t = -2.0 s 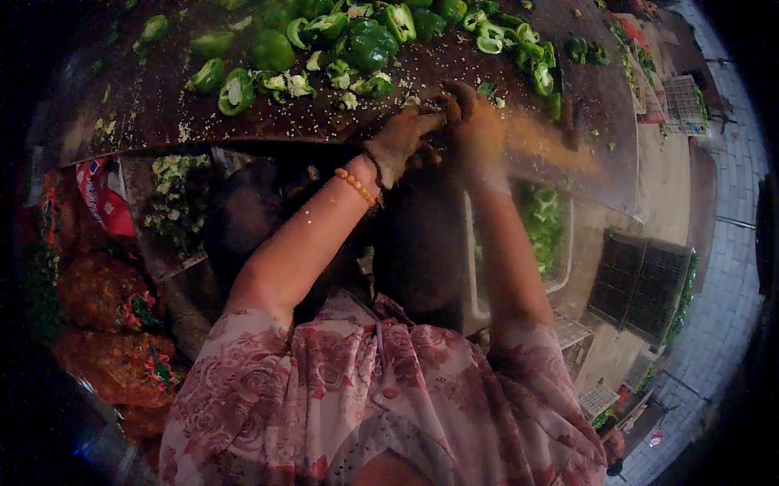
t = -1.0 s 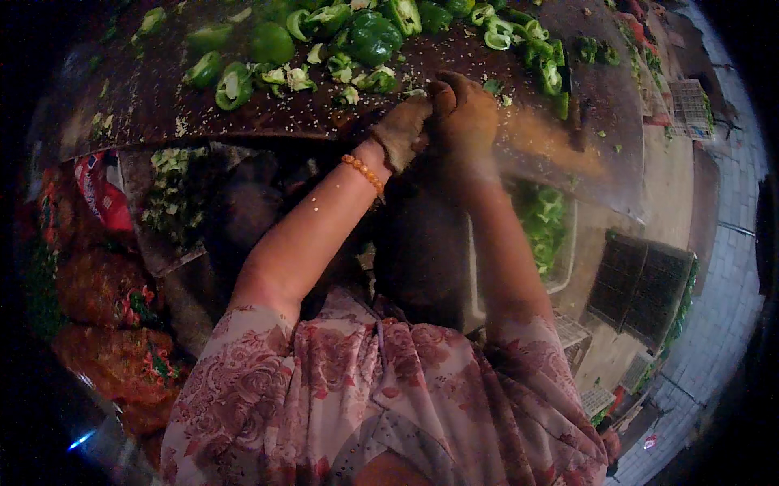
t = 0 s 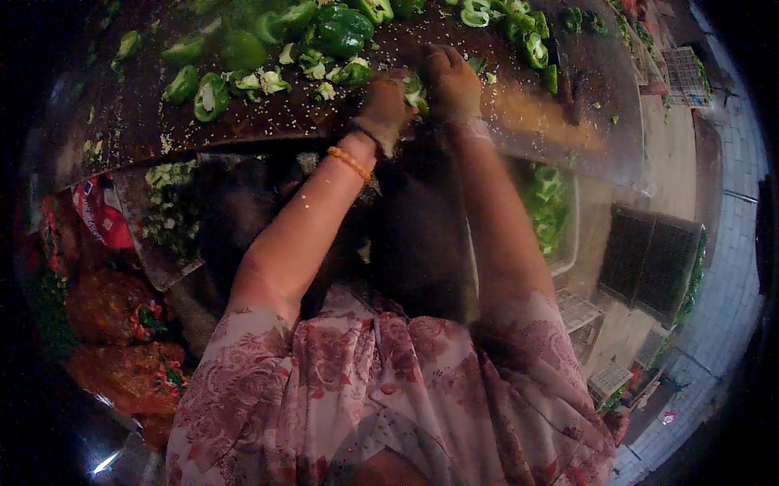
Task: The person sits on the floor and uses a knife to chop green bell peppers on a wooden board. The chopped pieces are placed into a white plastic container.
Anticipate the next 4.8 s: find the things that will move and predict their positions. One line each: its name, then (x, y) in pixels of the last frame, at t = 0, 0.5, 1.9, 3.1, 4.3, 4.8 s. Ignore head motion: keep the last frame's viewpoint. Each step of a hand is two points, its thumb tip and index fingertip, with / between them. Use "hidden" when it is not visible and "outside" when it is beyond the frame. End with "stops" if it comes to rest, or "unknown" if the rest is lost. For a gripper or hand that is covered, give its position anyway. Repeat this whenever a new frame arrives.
large green pepper piece: hidden hidden hidden (494, 134) (510, 160) hidden
left hand: (420, 86)/(419, 74) (390, 64)/(387, 56) (400, 84)/(406, 58) (497, 153)/(494, 140) (494, 166)/(491, 157) (460, 110)/(451, 92)
right hand: (432, 54)/(433, 53) (530, 171)/(541, 162) (518, 207)/(527, 193) (507, 121)/(486, 110) (530, 137)/(521, 131) (505, 30)/(525, 31)

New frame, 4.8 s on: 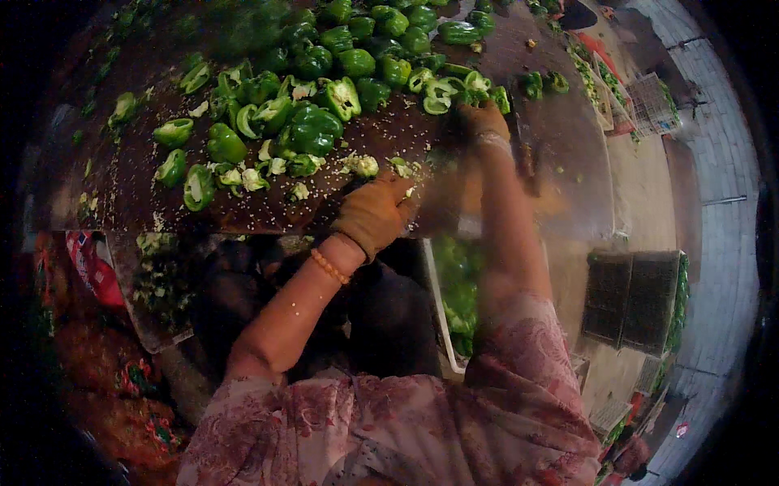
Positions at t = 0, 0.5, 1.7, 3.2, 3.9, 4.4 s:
green pepper half: (472, 100) (412, 191) (402, 181) hidden (367, 182) (352, 177)
left hand: (416, 202)/(408, 184) (423, 191)/(409, 174) (397, 172)/(397, 170) (383, 174)/(379, 167) (345, 166)/(354, 160) (337, 164)/(349, 152)
right hand: (460, 105)/(481, 102) (406, 210)/(410, 199) (402, 200)/(402, 192) (383, 202)/(379, 193) (372, 207)/(382, 180) (388, 158)/(392, 140)

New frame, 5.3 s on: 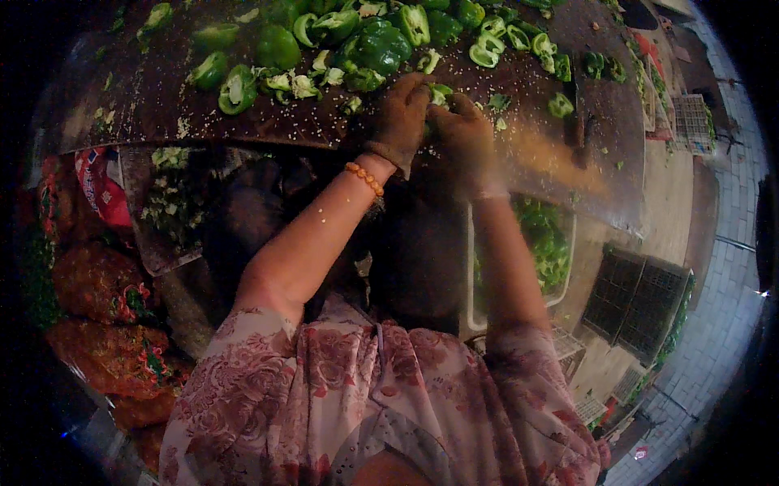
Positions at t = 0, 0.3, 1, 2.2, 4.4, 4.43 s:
left hand: (425, 87)/(435, 81) (417, 83)/(423, 78) (460, 129)/(466, 115) (465, 138)/(471, 126) (456, 108)/(453, 105) (461, 117)/(458, 108)
right hand: (425, 114)/(433, 104) (468, 70)/(483, 51) (491, 79)/(517, 50) (493, 23)/(507, 25) (470, 110)/(463, 106) (474, 113)/(466, 109)

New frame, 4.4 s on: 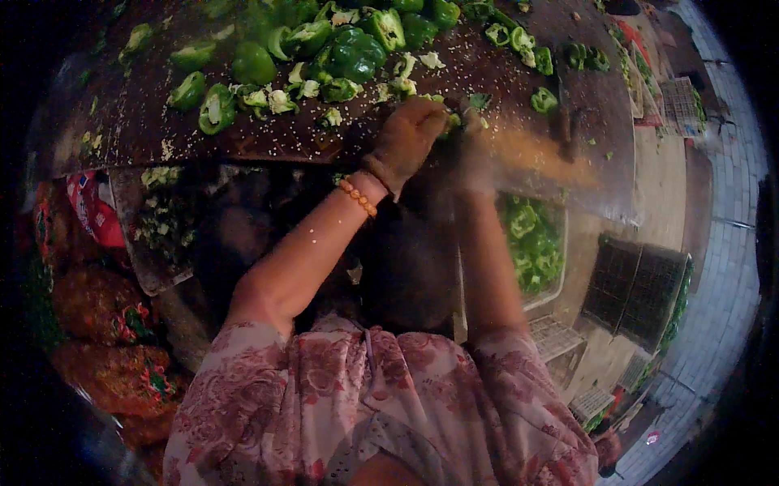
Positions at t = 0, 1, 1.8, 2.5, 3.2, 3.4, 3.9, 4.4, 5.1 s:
open green pepper half: (498, 35) (498, 35) (498, 35) (498, 35) (498, 35) (498, 35) (498, 35) (438, 107) (472, 119)
cut green pepper piece: (522, 41) (522, 41) (522, 41) (482, 90) (467, 114) (478, 130) (472, 149) hidden hidden
left hand: (440, 119)/(438, 111) (417, 120)/(413, 92) (436, 126)/(434, 118) (439, 131)/(439, 119) (462, 134)/(455, 107) (460, 148)/(460, 123) (452, 154)/(459, 139) (436, 117)/(432, 100) (437, 125)/(428, 119)
right hand: (454, 114)/(446, 111) (538, 174)/(548, 164) (523, 73)/(536, 66) (487, 95)/(496, 71) (472, 123)/(478, 114) (470, 137)/(472, 122) (461, 159)/(466, 134) (513, 210)/(524, 187) (487, 130)/(491, 110)

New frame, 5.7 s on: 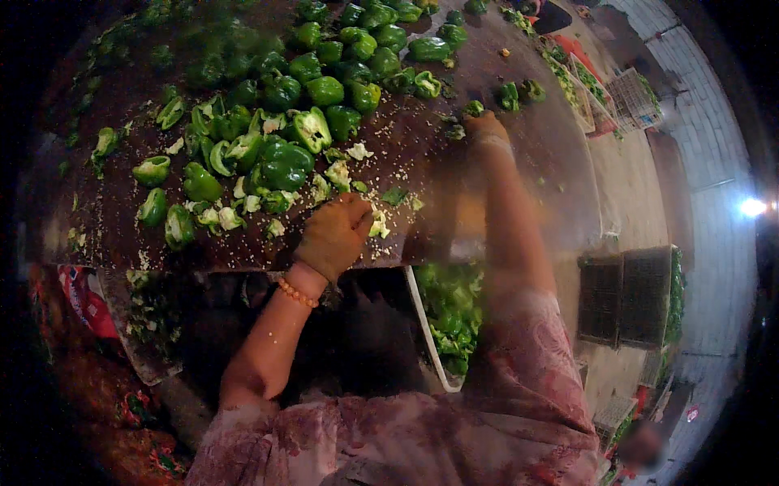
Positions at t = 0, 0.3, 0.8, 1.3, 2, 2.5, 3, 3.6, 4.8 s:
green pepper half with pale core: (179, 226) (179, 226) (179, 226) (179, 226) (179, 226) (179, 226) (179, 226) (179, 226) (187, 212)
small green pepper chunk: (475, 109) (462, 112) (394, 225) (363, 228) hidden hidden hidden hidden hidden
left hand: (373, 216)/(364, 215) (376, 223)/(374, 210) (383, 216)/(382, 200) (351, 202)/(349, 196) (380, 227)/(375, 203) (394, 246)/(392, 235) (433, 297)/(430, 283) (389, 291)/(395, 284) (190, 234)/(182, 210)
right hand: (470, 119)/(484, 119) (458, 123)/(475, 111) (387, 241)/(384, 213) (362, 225)/(366, 207) (391, 179)/(393, 178) (396, 208)/(387, 210) (422, 242)/(412, 236) (473, 288)/(487, 258) (200, 190)/(200, 193)

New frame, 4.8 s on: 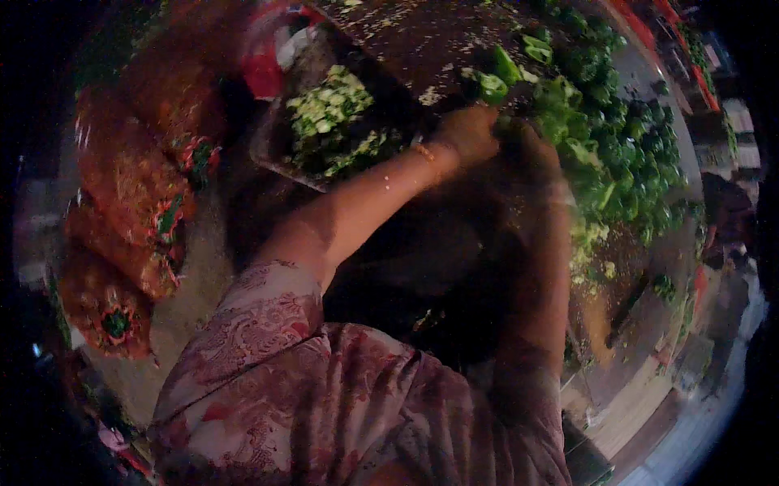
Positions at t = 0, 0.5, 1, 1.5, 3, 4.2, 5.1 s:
green pepper half with pale core: (504, 125) (502, 131) (501, 138) (527, 146) hidden hidden hidden
glossy green pepper half: (489, 87) (489, 87) (489, 87) (489, 87) (500, 135) (505, 136) (546, 158)
left hand: (488, 139)/(495, 116) (481, 157)/(478, 144) (502, 137)/(492, 122) (507, 120)/(515, 114) (481, 155)/(489, 133) (495, 152)/(489, 134) (549, 179)/(549, 180)
right hand: (511, 121)/(500, 118) (478, 154)/(475, 138) (484, 147)/(483, 141) (504, 159)/(513, 136) (489, 143)/(509, 129) (511, 115)/(507, 118) (569, 156)/(551, 147)

